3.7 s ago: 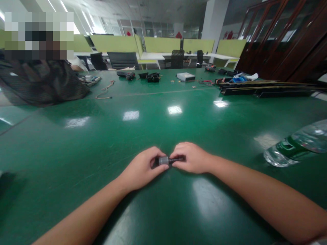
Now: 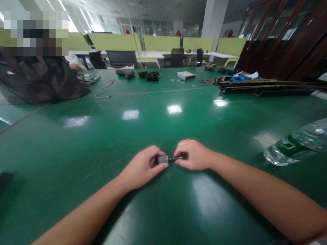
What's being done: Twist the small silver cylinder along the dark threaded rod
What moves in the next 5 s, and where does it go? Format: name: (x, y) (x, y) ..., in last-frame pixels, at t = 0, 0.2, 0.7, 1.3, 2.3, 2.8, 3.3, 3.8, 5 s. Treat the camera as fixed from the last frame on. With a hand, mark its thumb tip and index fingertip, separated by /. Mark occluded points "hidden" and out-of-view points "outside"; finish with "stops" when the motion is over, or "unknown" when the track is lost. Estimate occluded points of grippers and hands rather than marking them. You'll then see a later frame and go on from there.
right hand: (177, 163)/(176, 161) (179, 160)/(178, 159) (180, 160)/(179, 158) (173, 162)/(169, 159) (175, 164)/(174, 162) (188, 159)/(186, 158) (177, 163)/(172, 160) (176, 163)/(172, 160) (174, 166)/(173, 163)

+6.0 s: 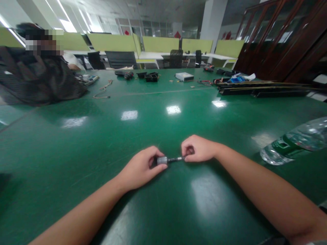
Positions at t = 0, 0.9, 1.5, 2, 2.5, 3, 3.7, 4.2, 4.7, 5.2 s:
right hand: (186, 161)/(185, 159) (174, 165)/(169, 161) (172, 164)/(169, 162) (174, 164)/(172, 162) (176, 164)/(176, 162) (183, 160)/(181, 159) (173, 163)/(170, 161) (174, 162)/(170, 160) (172, 164)/(169, 162) (172, 164)/(169, 162)

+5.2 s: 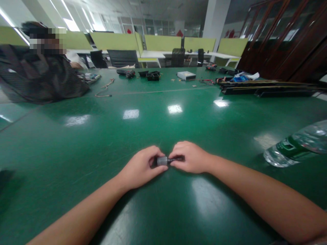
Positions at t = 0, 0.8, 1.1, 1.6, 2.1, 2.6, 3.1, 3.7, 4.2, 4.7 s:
right hand: (173, 164)/(170, 162) (179, 163)/(179, 162) (184, 160)/(184, 159) (180, 162)/(179, 160) (173, 163)/(167, 157) (173, 163)/(171, 162) (172, 163)/(170, 160) (173, 164)/(170, 162) (176, 164)/(175, 162) (185, 161)/(183, 160)

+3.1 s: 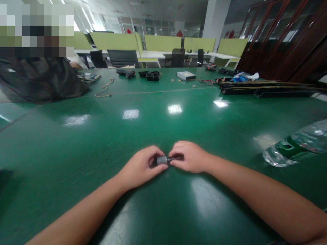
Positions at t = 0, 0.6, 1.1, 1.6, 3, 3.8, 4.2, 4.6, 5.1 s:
right hand: (171, 163)/(169, 160) (172, 164)/(169, 162) (176, 163)/(174, 162) (184, 161)/(183, 160) (173, 164)/(170, 162) (175, 165)/(173, 162) (183, 163)/(182, 161) (178, 163)/(177, 161) (174, 165)/(171, 162)

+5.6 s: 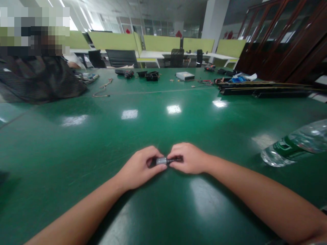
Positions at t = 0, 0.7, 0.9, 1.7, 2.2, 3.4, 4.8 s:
right hand: (172, 166)/(168, 163) (173, 166)/(170, 164) (172, 167)/(171, 164) (187, 161)/(187, 159) (177, 163)/(177, 160) (171, 166)/(170, 163) (173, 168)/(171, 164)

